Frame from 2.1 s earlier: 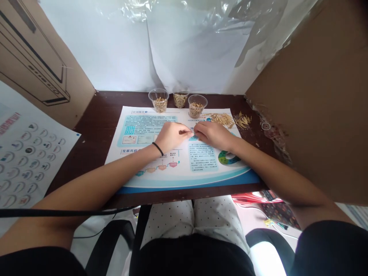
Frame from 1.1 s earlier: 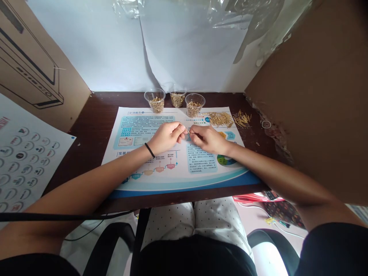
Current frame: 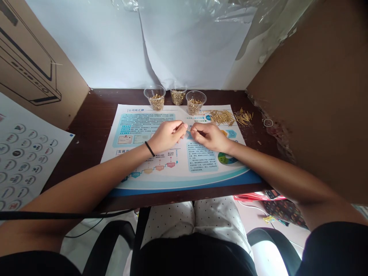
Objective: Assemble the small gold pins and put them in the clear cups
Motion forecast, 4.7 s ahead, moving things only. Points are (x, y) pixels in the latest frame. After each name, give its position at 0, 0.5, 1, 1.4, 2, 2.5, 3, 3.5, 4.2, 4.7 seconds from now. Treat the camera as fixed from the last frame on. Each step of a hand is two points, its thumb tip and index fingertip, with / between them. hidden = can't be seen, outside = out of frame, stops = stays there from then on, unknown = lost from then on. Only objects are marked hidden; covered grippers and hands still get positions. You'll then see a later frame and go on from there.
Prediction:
small gold pin: (190, 128) (189, 128) (189, 126) (189, 124) (191, 120) (192, 117) (193, 120) (189, 128) (191, 130) (191, 132)
left hand: (186, 127)/(181, 138) (186, 126)/(180, 138) (186, 124)/(182, 137) (185, 123)/(182, 137) (186, 118)/(185, 133) (188, 122)/(191, 122) (192, 122)/(192, 125) (192, 132)/(191, 135) (193, 135)/(191, 138) (192, 135)/(190, 139)
right hand: (191, 133)/(197, 139) (191, 131)/(196, 138) (190, 128)/(194, 136) (194, 129)/(194, 135) (190, 124)/(190, 131) (193, 117)/(194, 122) (188, 120)/(190, 130) (187, 125)/(191, 130) (186, 129)/(191, 129) (184, 129)/(192, 131)

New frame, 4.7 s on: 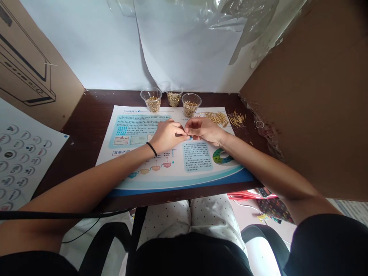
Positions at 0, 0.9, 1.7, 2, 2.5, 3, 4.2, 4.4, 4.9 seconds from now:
small gold pin: (187, 133) (190, 122) hidden hidden hidden hidden hidden hidden hidden
left hand: (188, 136)/(186, 140) (188, 134)/(186, 136) (186, 130)/(181, 140) (186, 131)/(181, 141) (187, 132)/(181, 141) (169, 77)/(170, 81) (180, 123)/(177, 136) (181, 124)/(178, 136) (184, 126)/(181, 137)
right hand: (180, 131)/(187, 132) (187, 121)/(188, 127) (216, 109)/(214, 111) (213, 94)/(209, 97) (191, 107)/(188, 106) (191, 103)/(189, 103) (181, 127)/(185, 135) (184, 127)/(188, 140) (186, 127)/(188, 139)

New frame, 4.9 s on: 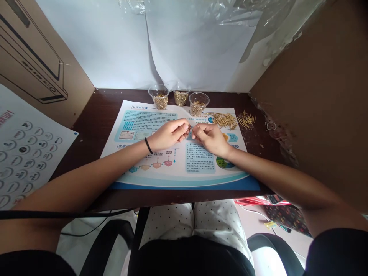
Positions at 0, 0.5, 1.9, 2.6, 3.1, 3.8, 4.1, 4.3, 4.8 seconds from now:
left hand: (190, 126)/(187, 136) (191, 126)/(187, 137) (188, 129)/(185, 139) (187, 131)/(189, 130) (187, 134)/(195, 118) (188, 135)/(194, 108) (188, 135)/(194, 109) (188, 135)/(192, 109) (187, 131)/(190, 121)
right hand: (192, 127)/(194, 140) (191, 129)/(197, 142) (189, 130)/(194, 141) (191, 130)/(197, 136) (188, 125)/(193, 132) (185, 135)/(194, 133) (184, 134)/(194, 132) (184, 135)/(193, 132) (189, 120)/(195, 129)

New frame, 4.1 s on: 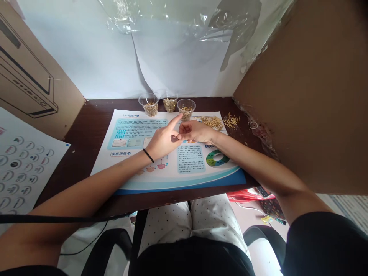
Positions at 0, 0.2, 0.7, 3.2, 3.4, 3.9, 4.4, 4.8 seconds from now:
small gold pin: (180, 136) (180, 136) (182, 129) (177, 133) (176, 136) (177, 134) (182, 128) (184, 123)
small gold pin insert: hidden hidden hidden hidden hidden hidden (162, 96) (179, 121)
left hand: (179, 139)/(182, 115) (179, 139)/(180, 115) (178, 136)/(180, 126) (124, 93)/(139, 110) (149, 98)/(154, 101) (148, 101)/(148, 103) (161, 101)/(159, 109) (179, 120)/(173, 135)
right hand: (175, 139)/(184, 136) (175, 140)/(183, 136) (179, 125)/(185, 133) (177, 135)/(180, 140) (177, 135)/(179, 139) (178, 135)/(179, 140) (182, 128)/(188, 136) (183, 122)/(188, 134)

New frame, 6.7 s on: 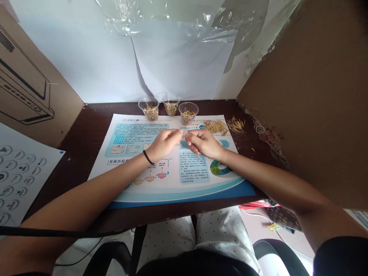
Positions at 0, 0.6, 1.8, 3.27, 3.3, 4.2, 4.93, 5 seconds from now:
small gold pin: (185, 136) (185, 137) (186, 138) (185, 131) (186, 131) (188, 128) (186, 135) (186, 135)
left hand: (184, 131)/(174, 142) (186, 131)/(173, 143) (186, 135)/(174, 146) (181, 128)/(183, 128) (182, 128)/(184, 128) (179, 126)/(178, 140) (180, 134)/(179, 143) (181, 134)/(179, 143)
right hand: (184, 135)/(191, 146) (185, 137)/(192, 147) (188, 140)/(194, 147) (186, 133)/(186, 137) (187, 132)/(185, 136) (189, 130)/(191, 137) (187, 133)/(195, 144) (187, 133)/(195, 144)

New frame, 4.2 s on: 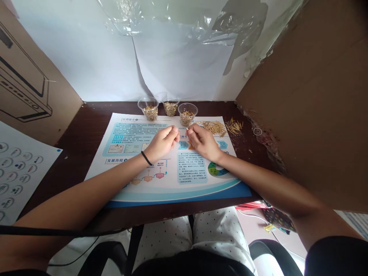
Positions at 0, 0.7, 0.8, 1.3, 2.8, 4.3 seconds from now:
small gold pin: (187, 129) (185, 136) stops
left hand: (178, 126)/(176, 140) (179, 134)/(178, 143) (180, 134)/(178, 143) (181, 135)/(178, 146) (180, 135)/(179, 148) (181, 128)/(172, 142)
right hand: (188, 131)/(189, 138) (186, 134)/(194, 145) (186, 134)/(194, 145) (186, 135)/(194, 145) (184, 138)/(184, 144) (184, 136)/(188, 143)

